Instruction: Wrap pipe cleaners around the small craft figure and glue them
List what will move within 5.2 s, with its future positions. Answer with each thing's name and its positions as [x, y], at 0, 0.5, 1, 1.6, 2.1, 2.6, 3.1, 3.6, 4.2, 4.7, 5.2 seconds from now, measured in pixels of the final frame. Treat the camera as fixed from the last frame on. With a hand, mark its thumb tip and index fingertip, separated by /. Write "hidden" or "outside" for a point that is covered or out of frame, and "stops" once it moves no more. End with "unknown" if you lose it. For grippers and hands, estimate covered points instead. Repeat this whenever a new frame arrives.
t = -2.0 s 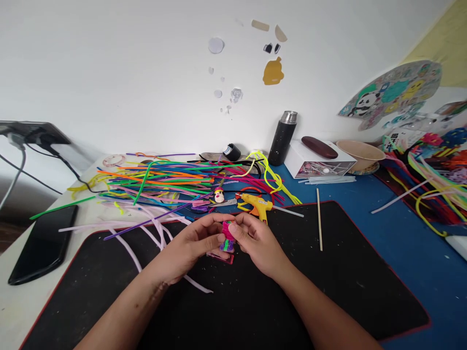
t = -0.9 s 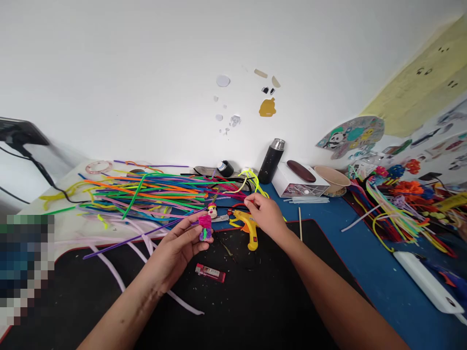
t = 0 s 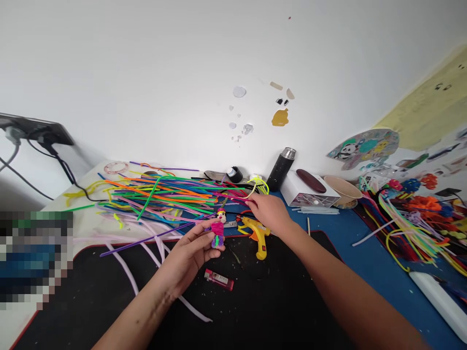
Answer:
small pink and purple craft figure: [217, 234] [214, 230] [215, 236] [214, 234] [216, 236] [212, 231] [214, 233] [214, 232] [209, 227] [217, 232] [224, 237]
magenta pipe cleaner: [244, 199] [248, 241] [250, 286] [243, 301] [250, 292] [242, 290] [252, 287] [253, 281] [248, 293] [259, 288] [269, 294]
left hand: [218, 233]/[220, 221] [212, 229]/[215, 216] [213, 234]/[217, 220] [210, 234]/[215, 221] [214, 235]/[220, 222] [211, 230]/[214, 219] [212, 231]/[215, 219] [212, 231]/[213, 217] [208, 229]/[208, 211] [216, 232]/[217, 216] [226, 245]/[226, 220]
right hand: [248, 201]/[249, 205] [240, 222]/[243, 243] [227, 265]/[228, 280] [219, 279]/[216, 283] [223, 256]/[221, 263] [224, 244]/[218, 252] [230, 250]/[220, 258] [226, 254]/[218, 257] [222, 258]/[215, 258] [230, 248]/[228, 256] [237, 243]/[235, 249]

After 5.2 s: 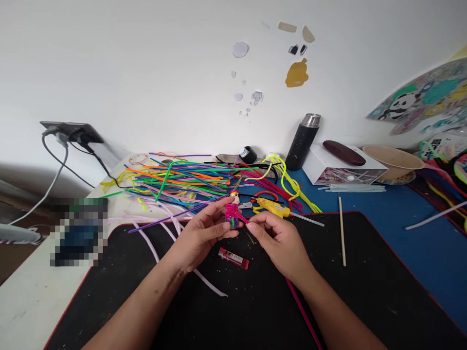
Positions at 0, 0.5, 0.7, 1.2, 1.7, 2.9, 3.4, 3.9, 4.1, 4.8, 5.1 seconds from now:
small pink and purple craft figure: [232, 216] [228, 213] [226, 213] [227, 214] [223, 222] [212, 221] [205, 233] [204, 234] [205, 234] hidden hidden
magenta pipe cleaner: [285, 277] [283, 267] [282, 263] [287, 265] [259, 278] [245, 278] [243, 282] [242, 274] [242, 276] [247, 283] [246, 280]
yellow hot glue gun: [274, 209] [274, 209] [274, 209] [274, 209] [274, 209] [274, 209] [274, 209] [273, 212] [274, 212] [250, 201] [236, 200]
left hand: [233, 224]/[234, 198] [228, 220]/[229, 197] [226, 222]/[228, 197] [227, 223]/[229, 198] [233, 226]/[231, 213] [226, 214]/[223, 221] [222, 210]/[218, 216] [222, 210]/[216, 217] [223, 210]/[218, 216] [234, 225]/[227, 231] [233, 221]/[231, 227]
right hand: [247, 222]/[246, 229] [242, 226]/[241, 230] [244, 224]/[242, 228] [243, 226]/[242, 231] [238, 215]/[237, 228] [225, 219]/[222, 227] [291, 214]/[290, 222] [275, 224]/[284, 222] [275, 222]/[286, 222] [248, 216]/[262, 218] [239, 217]/[254, 218]

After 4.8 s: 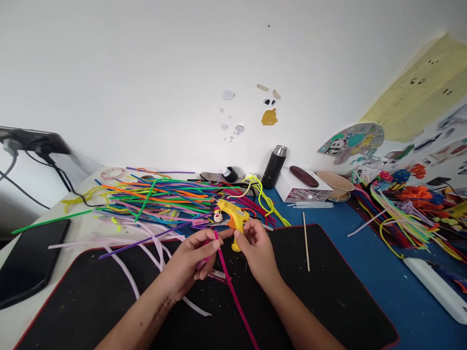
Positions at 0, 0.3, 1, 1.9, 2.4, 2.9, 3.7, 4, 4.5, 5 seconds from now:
small pink and purple craft figure: hidden hidden [211, 253] [200, 237] [193, 234] stops
magenta pipe cleaner: [233, 293] [233, 290] [232, 295] [230, 281] [214, 279] stops
yellow hot glue gun: [235, 218] [222, 217] [225, 212] [250, 210] [248, 215] [237, 223] stops
left hand: [222, 240]/[214, 247] [221, 237]/[217, 243] [232, 252]/[224, 258] [217, 229]/[207, 237] [212, 223]/[204, 230] [209, 224]/[200, 225] stops
right hand: [233, 232]/[244, 233] [225, 233]/[237, 233] [221, 230]/[228, 225] [247, 217]/[241, 228] [244, 218]/[231, 223] [233, 227]/[224, 238] [230, 232]/[228, 251] [230, 231]/[234, 259] stops

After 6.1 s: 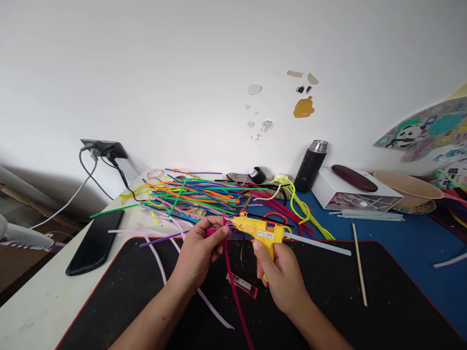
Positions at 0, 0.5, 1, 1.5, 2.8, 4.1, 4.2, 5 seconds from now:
right hand: [254, 239]/[261, 271] [253, 239]/[259, 269] [254, 240]/[261, 272] [255, 239]/[261, 270] [255, 238]/[263, 272] [253, 240]/[260, 270] [253, 240]/[260, 270] [259, 233]/[252, 246]

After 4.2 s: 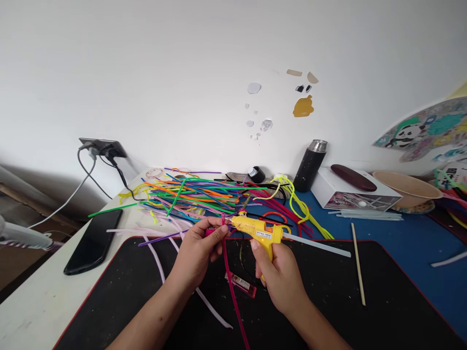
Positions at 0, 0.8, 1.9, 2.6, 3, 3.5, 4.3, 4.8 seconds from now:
small pink and purple craft figure: [210, 233] [212, 235] [213, 238] [213, 240] [213, 239] [214, 240] [212, 236] [219, 231]
magenta pipe cleaner: [231, 287] [232, 287] [231, 303] [229, 299] [229, 297] [233, 301] [248, 286] [266, 281]
yellow hot glue gun: [259, 231] [265, 229] [295, 253] [286, 246] [286, 245] [286, 241] stops
left hand: [231, 226]/[223, 227] [232, 226]/[225, 228] [233, 231]/[230, 233] [234, 232]/[231, 235] [234, 232]/[231, 234] [236, 235]/[231, 236] [231, 229]/[225, 232] [223, 239]/[222, 216]
right hand: [252, 240]/[259, 269] [257, 233]/[251, 245] [299, 235]/[286, 255] [292, 228]/[280, 248] [292, 239]/[294, 262] [252, 245]/[254, 253] [228, 234]/[225, 249] [251, 220]/[243, 235]

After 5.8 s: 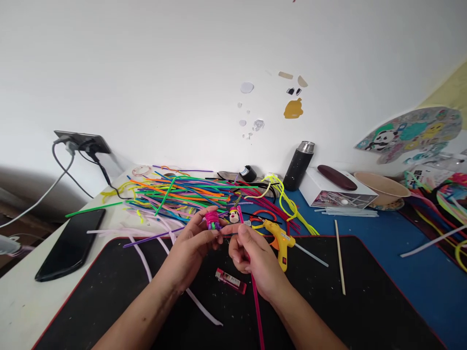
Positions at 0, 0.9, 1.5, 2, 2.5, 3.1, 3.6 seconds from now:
small pink and purple craft figure: [212, 222] [214, 223] [213, 222] [220, 225] [228, 232] stops
magenta pipe cleaner: [254, 282] [249, 284] [276, 245] [269, 259] stops
left hand: [222, 232]/[218, 209] [225, 234]/[222, 207] [221, 233]/[221, 205] [227, 238]/[227, 212] [234, 245]/[235, 216] stops
right hand: [240, 222]/[222, 235] [235, 229]/[224, 237] [238, 217]/[226, 222] [242, 238]/[233, 239] [242, 243]/[237, 252] [242, 245]/[238, 255] [243, 245]/[238, 257]

